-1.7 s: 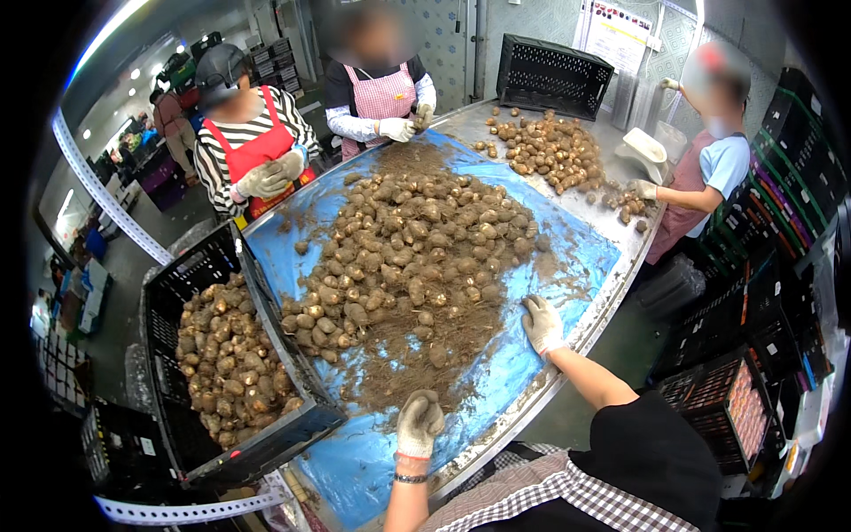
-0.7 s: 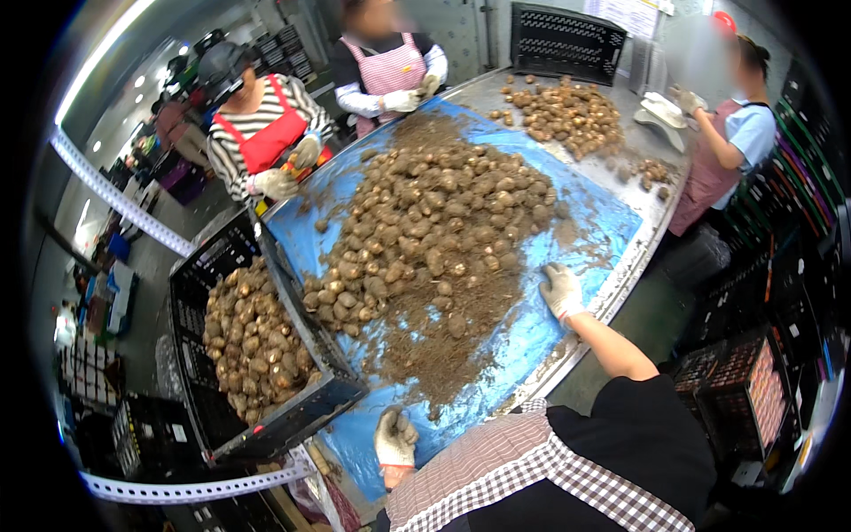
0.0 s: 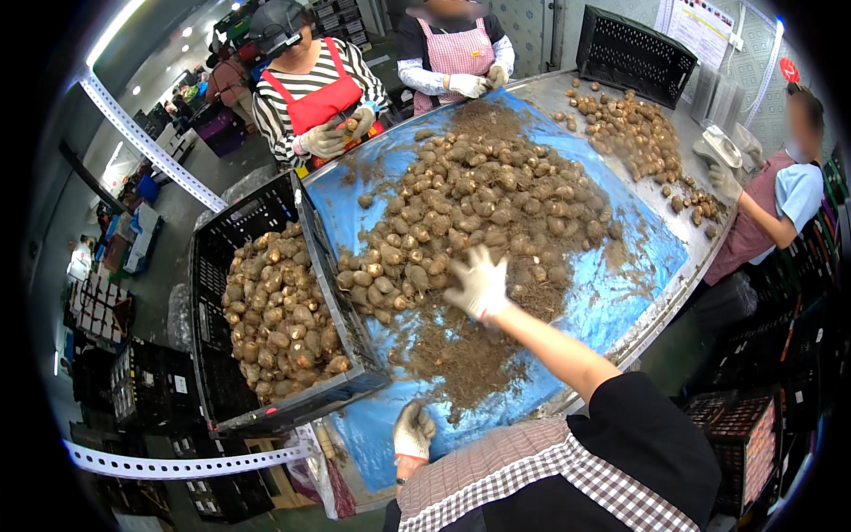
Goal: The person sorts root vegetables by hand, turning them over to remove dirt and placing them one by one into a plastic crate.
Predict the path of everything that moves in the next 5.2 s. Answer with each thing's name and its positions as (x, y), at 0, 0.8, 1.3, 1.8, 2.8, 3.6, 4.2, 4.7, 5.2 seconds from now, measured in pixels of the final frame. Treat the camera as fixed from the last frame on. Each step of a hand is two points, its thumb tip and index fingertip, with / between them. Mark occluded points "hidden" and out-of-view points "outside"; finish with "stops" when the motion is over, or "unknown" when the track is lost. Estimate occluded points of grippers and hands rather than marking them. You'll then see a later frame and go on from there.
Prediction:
brown taro root: hidden (468, 225) (439, 365) (422, 374) (426, 347) (425, 348) (434, 368) (445, 376) (456, 366)
left hand: (410, 405)/(421, 405) (412, 404)/(418, 399) (437, 371)/(429, 359) (413, 366)/(421, 370) (428, 354)/(431, 356) (422, 340)/(431, 355) (405, 356)/(428, 352) (426, 364)/(428, 354) (434, 367)/(433, 357)
right hand: (453, 288)/(464, 257) (462, 231)/(464, 226) (439, 349)/(427, 351) (417, 362)/(411, 361) (421, 344)/(415, 322) (425, 347)/(419, 328) (448, 358)/(437, 344) (465, 374)/(451, 354) (473, 357)/(464, 338)

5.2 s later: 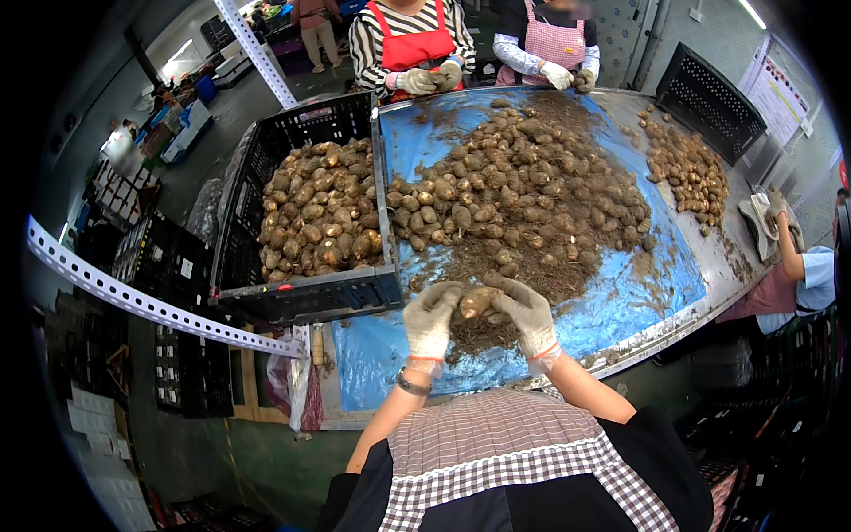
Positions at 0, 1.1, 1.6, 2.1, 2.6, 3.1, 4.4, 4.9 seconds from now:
elongated brown taro root: hidden hidden hidden hidden (568, 219) (512, 236) (481, 296) (507, 300)
left hand: (458, 294)/(458, 286) (447, 343)/(451, 337) (451, 346)/(457, 342) (444, 351)/(447, 347) (448, 349)/(452, 345) (478, 306)/(470, 288) (479, 299)/(470, 297) (498, 313)/(494, 298)
right hand: (496, 297)/(491, 279) (577, 244)/(577, 239) (541, 261)/(536, 262) (637, 277)/(624, 270) (562, 232)/(572, 218) (527, 243)/(514, 233) (487, 298)/(494, 295) (506, 305)/(513, 305)

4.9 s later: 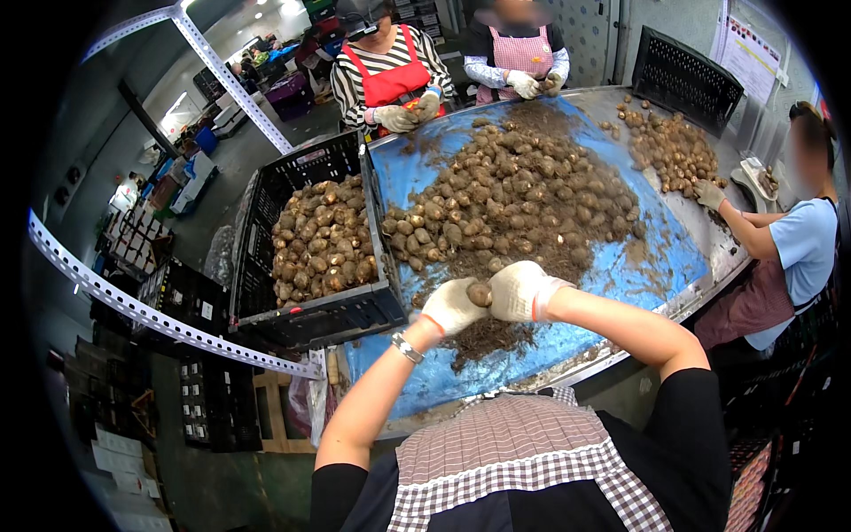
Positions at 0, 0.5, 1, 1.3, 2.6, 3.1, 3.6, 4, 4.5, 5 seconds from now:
elongated brown taro root: (480, 294) (526, 280) (551, 266) (598, 239) (666, 210) (666, 210) (663, 226) (612, 206) (618, 207) (635, 206)
left hand: (490, 315)/(486, 302) (504, 293)/(490, 276) (524, 284)/(526, 283) (548, 270)/(544, 246) (494, 337)/(495, 341) (491, 339)/(493, 342) (494, 338)/(496, 341) (527, 309)/(510, 284) (586, 282)/(580, 243) (583, 280)/(589, 243)
right hand: (498, 307)/(506, 306) (507, 314)/(531, 310) (541, 284)/(547, 282) (558, 289)/(566, 289) (641, 252)/(641, 251) (620, 269)/(617, 266) (657, 233)/(660, 228) (609, 233)/(594, 230) (586, 250)/(567, 263) (591, 247)/(573, 261)

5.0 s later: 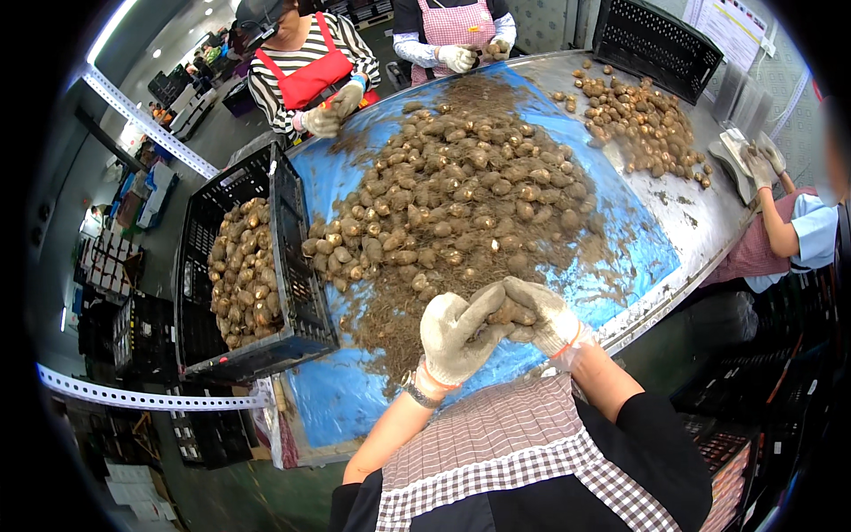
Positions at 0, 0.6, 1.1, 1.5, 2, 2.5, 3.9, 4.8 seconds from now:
elongated brown taro root: (511, 313) (507, 306) (505, 303) (516, 297) (496, 304) hidden hidden hidden
dirt-covered taro root: (439, 311) (439, 311) (439, 311) (439, 311) (439, 311) (439, 311) (481, 336) (461, 324)
left hand: (500, 322)/(498, 288) (486, 318)/(491, 306) (475, 305)/(466, 308) (498, 324)/(494, 325) (498, 316)/(493, 314) (431, 334)/(427, 323) (445, 340)/(442, 330) (459, 337)/(446, 314)
right hand: (513, 278)/(491, 296) (492, 287)/(468, 301) (502, 281)/(468, 290) (513, 277)/(490, 279) (501, 286)/(489, 279) (658, 236)/(653, 230) (472, 335)/(489, 321) (459, 305)/(448, 294)

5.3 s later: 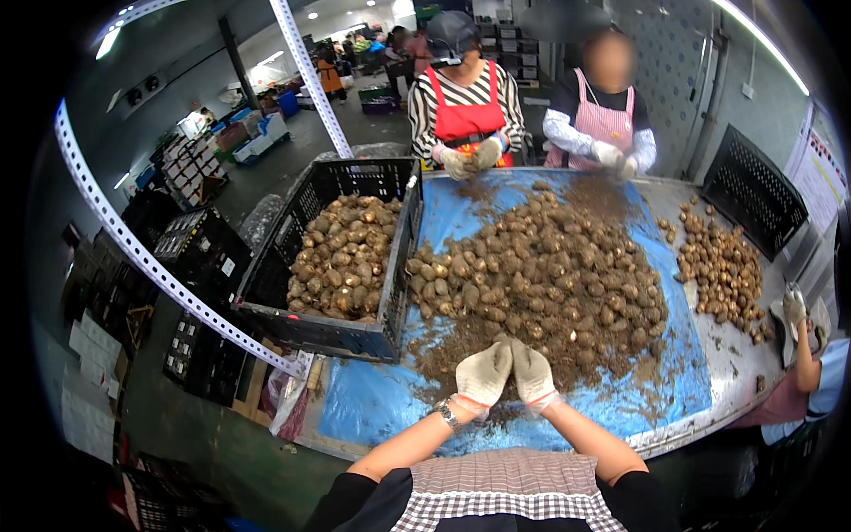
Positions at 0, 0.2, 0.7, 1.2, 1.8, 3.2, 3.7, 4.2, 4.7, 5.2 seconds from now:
dirt-covered taro root: (507, 346) (516, 363) (510, 332) (508, 351) (507, 352) (466, 342) (331, 301) hidden hidden hidden
round taro root with pale tip: hidden hidden hidden hidden hidden hidden hidden (574, 346) (566, 352) (518, 361)
left hand: (509, 352)/(503, 355) (516, 355)/(509, 351) (508, 332)/(514, 351) (483, 324)/(518, 360) (477, 334)/(511, 359) (434, 324)/(467, 350) (340, 296)/(327, 297) (334, 293)/(333, 286) (493, 370)/(499, 369) (506, 368)/(506, 355)
right hand: (512, 343)/(502, 348) (513, 340)/(499, 348) (514, 326)/(513, 314) (518, 360)/(517, 341) (507, 364)/(515, 351) (537, 369)/(535, 362) (575, 365)/(576, 360) (575, 335)/(577, 325) (561, 364)/(571, 338) (520, 380)/(529, 340)

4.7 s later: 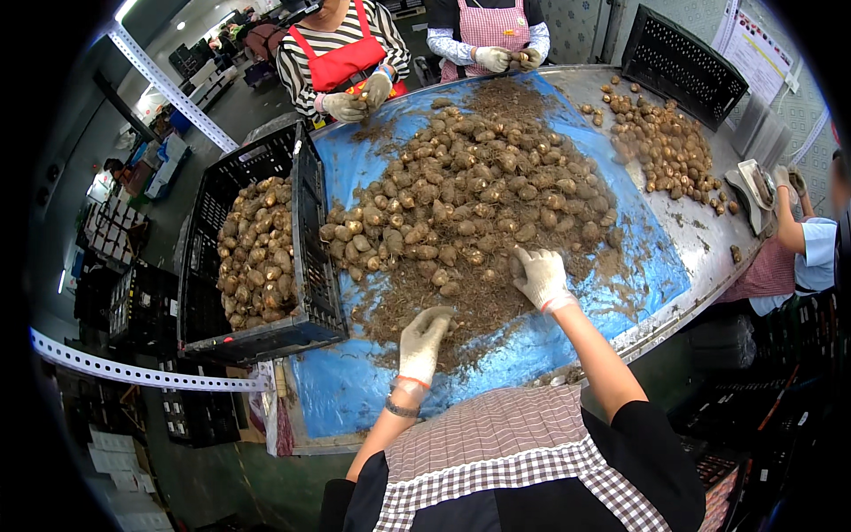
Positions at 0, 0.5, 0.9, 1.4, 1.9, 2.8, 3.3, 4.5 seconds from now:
round taro root with pale tip: (519, 267) (464, 298) (466, 305) (469, 312) (462, 306) (430, 285) (437, 290) (455, 303)
left hand: (442, 315)/(449, 310) (454, 308)/(451, 293) (467, 322)/(453, 295) (467, 327)/(452, 303) (463, 328)/(449, 290) (421, 305)/(420, 281) (416, 299)/(431, 281) (413, 289)/(415, 286)
right hand: (517, 281)/(519, 251) (471, 318)/(467, 272) (469, 304)/(462, 286) (473, 291)/(465, 290) (476, 308)/(469, 291) (468, 314)/(465, 302) (447, 306)/(443, 297) (449, 325)/(454, 277)

